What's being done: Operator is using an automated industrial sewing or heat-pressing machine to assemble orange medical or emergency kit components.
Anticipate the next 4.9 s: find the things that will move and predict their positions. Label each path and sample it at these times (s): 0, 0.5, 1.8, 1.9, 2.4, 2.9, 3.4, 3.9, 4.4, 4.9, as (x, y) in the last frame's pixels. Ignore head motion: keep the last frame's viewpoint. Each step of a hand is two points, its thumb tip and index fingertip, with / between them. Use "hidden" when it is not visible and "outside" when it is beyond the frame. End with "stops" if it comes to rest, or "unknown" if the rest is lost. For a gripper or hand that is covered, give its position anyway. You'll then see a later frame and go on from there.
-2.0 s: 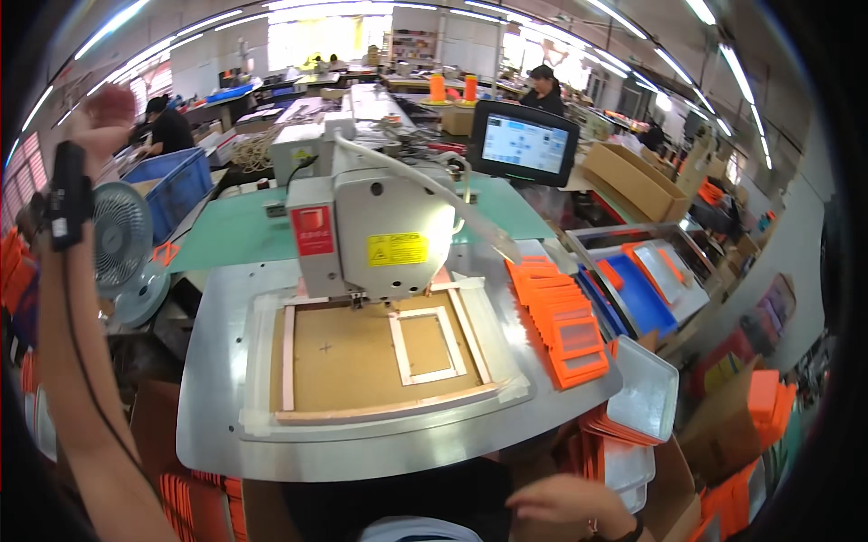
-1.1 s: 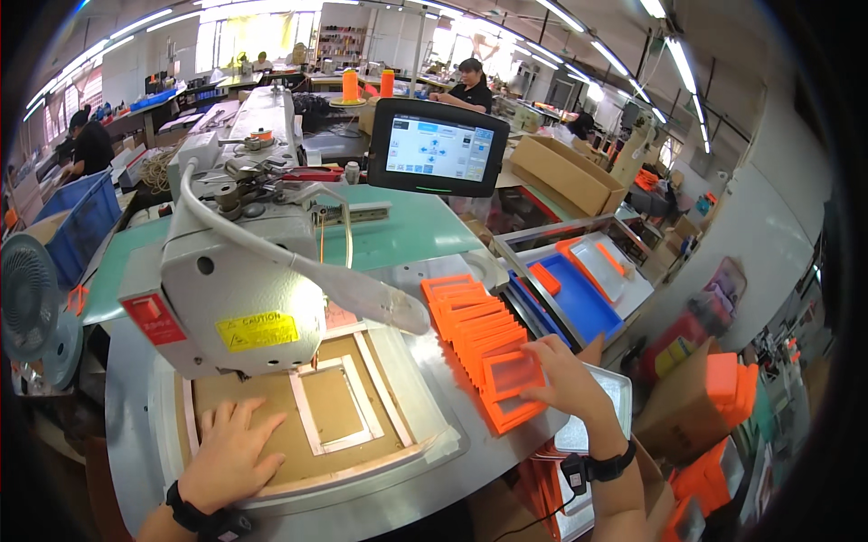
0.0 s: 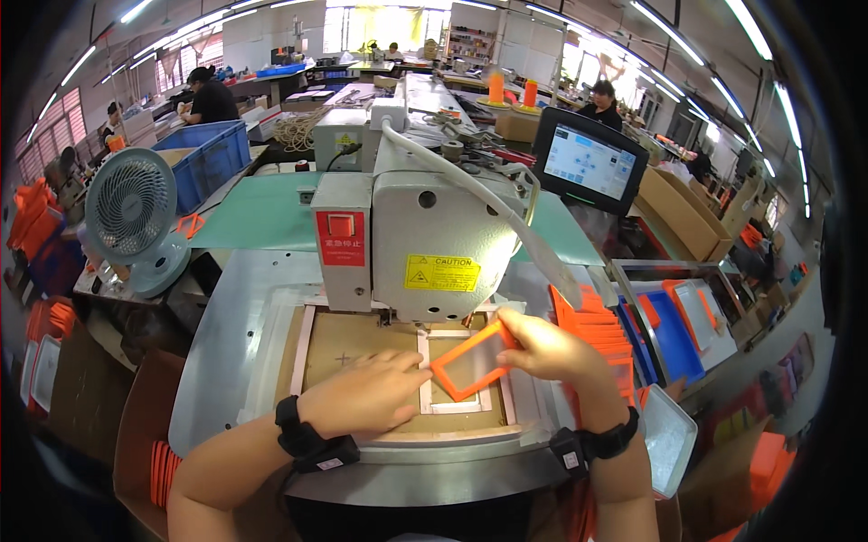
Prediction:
orange-bordered clear window pocket: (476, 360) (462, 375) (452, 382) (454, 384) (451, 383) (454, 370) (448, 373) stops
left hand: (410, 412)/(424, 375) (406, 421)/(428, 377) (432, 419)/(437, 370) (432, 418)/(439, 367) (413, 426)/(448, 405) (429, 418)/(465, 404) (422, 421)/(448, 408) (419, 409)/(444, 397) (415, 409)/(440, 399) (405, 411)/(439, 403)
right hand: (499, 353)/(504, 334) (468, 350)/(462, 338) (487, 363)/(477, 347) (487, 364)/(476, 349) (479, 407)/(475, 366) (503, 385)/(493, 343) (597, 439)/(643, 395) (580, 428)/(628, 388) (633, 491)/(638, 487) (646, 490)/(653, 488)

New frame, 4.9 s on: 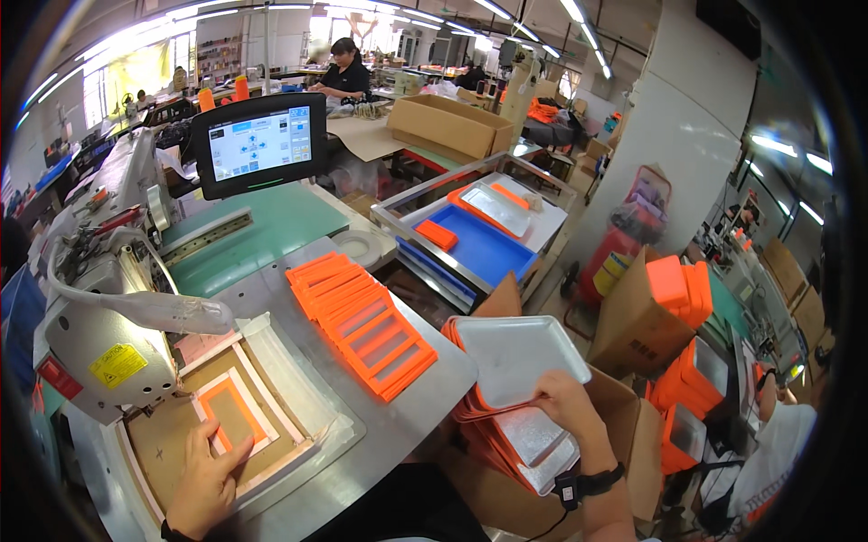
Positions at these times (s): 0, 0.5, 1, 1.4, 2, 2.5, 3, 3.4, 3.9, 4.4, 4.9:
orange-bordered clear window pocket: (232, 415) (230, 416) (207, 410) (207, 410) (207, 410) hidden hidden hidden hidden hidden hidden
orange first-aid case shell with silver lining: (519, 358) (581, 274) (341, 475) (187, 482) (176, 437) (192, 443) (198, 440) (197, 439) (203, 436) (200, 432) (210, 428)
left hand: (234, 469)/(250, 447) (229, 484)/(242, 455) outside (170, 541)/(164, 541) (153, 500)/(147, 487) (185, 515)/(183, 497) (188, 520)/(190, 504) (190, 518)/(193, 500) (187, 517)/(189, 501) (203, 491)/(186, 452) (202, 494)/(184, 422)
right hand: (536, 400)/(541, 396) (620, 287)/(622, 277) (411, 515)/(391, 507) (321, 448)/(298, 438) (292, 419)/(275, 406) (307, 441)/(294, 426) (313, 425)/(295, 424) (306, 422)/(306, 420) (297, 414)/(280, 412) (293, 433)/(271, 408) (294, 441)/(247, 366)

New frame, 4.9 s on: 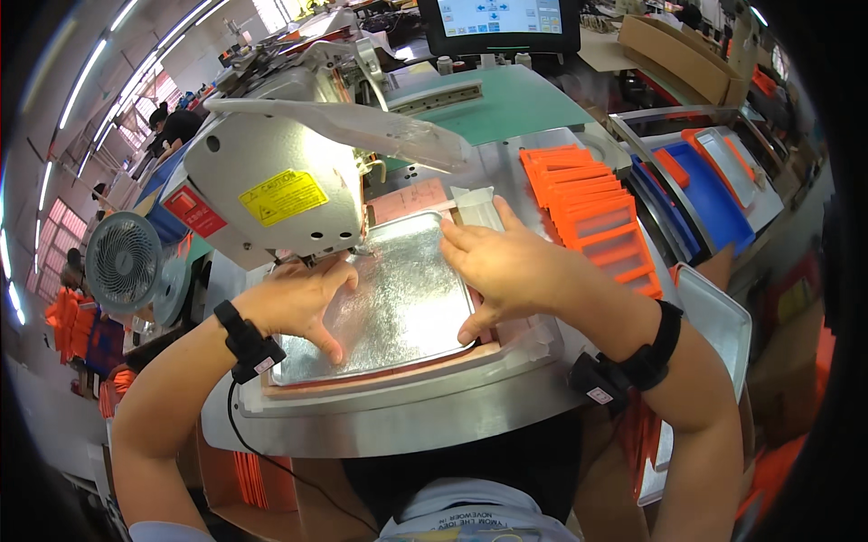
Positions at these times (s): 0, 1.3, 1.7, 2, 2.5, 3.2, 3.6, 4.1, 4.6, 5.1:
orange first-aid case shell with silver lining: (380, 298) (383, 295) (383, 299) (383, 300) (380, 308) (379, 315) (376, 314) (370, 313) (350, 309) (349, 293)
left hand: (334, 364)/(350, 285) (347, 387)/(354, 295) (353, 377)/(359, 285) (355, 379)/(365, 291) (383, 381)/(390, 303) (386, 385)/(395, 308) (386, 384)/(395, 306) (376, 387)/(388, 310) (347, 384)/(360, 306) (334, 344)/(348, 281)
right hand: (469, 339)/(449, 242) (463, 306)/(465, 263) (451, 296)/(458, 256) (467, 308)/(466, 256) (489, 317)/(459, 230) (487, 326)/(463, 242) (488, 326)/(461, 238) (482, 326)/(458, 246) (449, 321)/(443, 259) (429, 281)/(416, 237)

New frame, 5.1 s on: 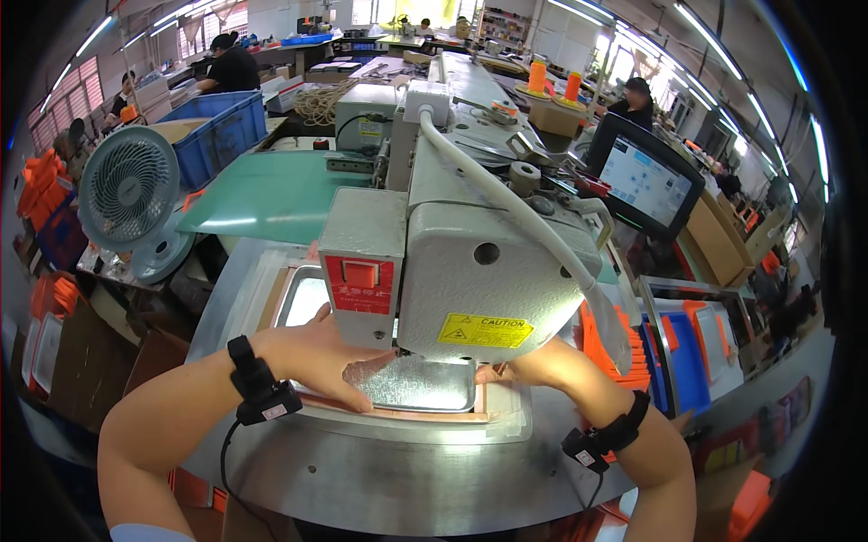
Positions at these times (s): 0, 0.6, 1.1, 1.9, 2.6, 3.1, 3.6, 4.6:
orange first-aid case shell with silver lining: (391, 366) (422, 372) (428, 373) (415, 382) (364, 407) (312, 386) (166, 381) (250, 337)
left hand: (366, 414)/(390, 352) (401, 391)/(383, 361) (416, 391)/(402, 358) (311, 390)/(327, 339) (242, 445)/(247, 372) (326, 460)/(292, 420) (155, 449)/(164, 420) (207, 406)/(221, 369)
right hand: (472, 384)/(471, 338) (499, 370)/(493, 319) (506, 362)/(504, 317) (492, 397)/(505, 367) (459, 395)/(466, 375) (419, 410)/(414, 382) (436, 436)/(430, 426) (501, 362)/(502, 365)

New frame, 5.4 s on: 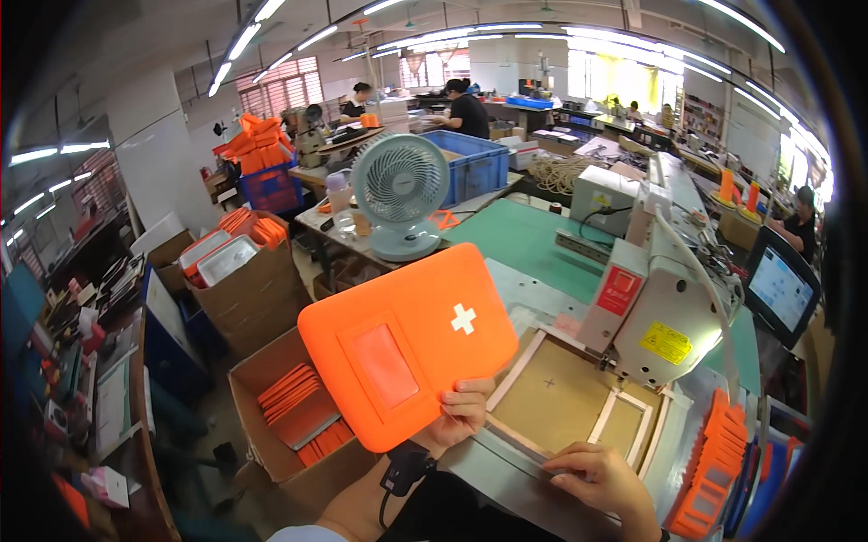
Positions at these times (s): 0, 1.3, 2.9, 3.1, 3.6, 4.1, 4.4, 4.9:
orange first-aid case shell with silver lining: (410, 344) (412, 347) (298, 403) (340, 398) (378, 395) hidden hidden hidden
left hand: (461, 362)/(465, 371) (471, 365)/(512, 359) (296, 414)/(272, 409) (324, 409)/(303, 397) (333, 390)/(329, 384) (527, 499)/(577, 462) (530, 439)/(564, 403) (537, 443)/(578, 407)
right hand: (551, 484)/(546, 470) (559, 474)/(550, 466) (571, 467)/(566, 465) (573, 467)/(570, 465) (569, 478)/(563, 471) outside/(547, 536) (694, 534)/(709, 521) (685, 519)/(723, 498)

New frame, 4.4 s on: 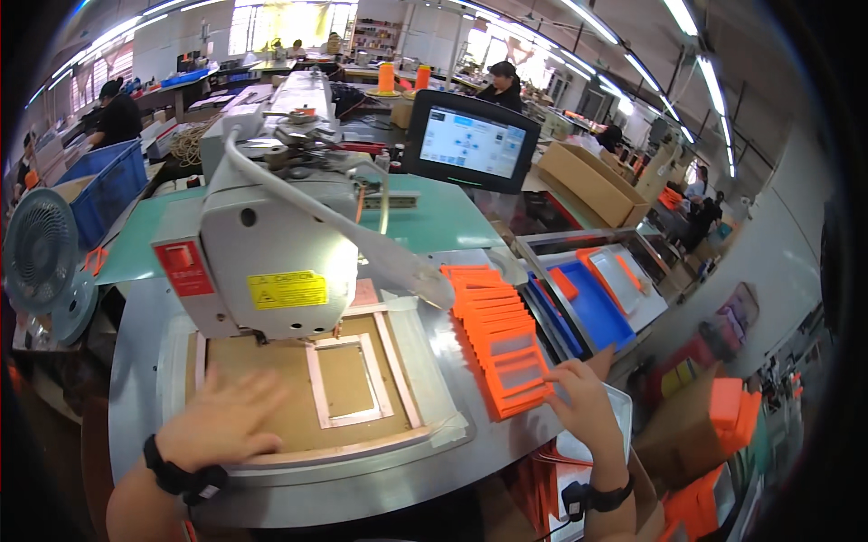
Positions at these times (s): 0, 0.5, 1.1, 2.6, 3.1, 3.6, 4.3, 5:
orange-bordered clear window pocket: (517, 371) (516, 363) (461, 368) (338, 380) (337, 376) (343, 376) stops
left hand: (275, 444)/(275, 388) (279, 448)/(286, 386) (308, 437)/(322, 390) (333, 417)/(331, 369) (317, 420)/(337, 386) (319, 440)/(344, 415) (298, 431)/(328, 406) (304, 422)/(325, 405)
right hand: (539, 398)/(544, 380) (514, 389)/(539, 348) (502, 360)/(514, 336) (368, 364)/(359, 348) (376, 387)/(365, 349) (373, 410)/(361, 352) (502, 448)/(507, 430) (614, 451)/(616, 444)

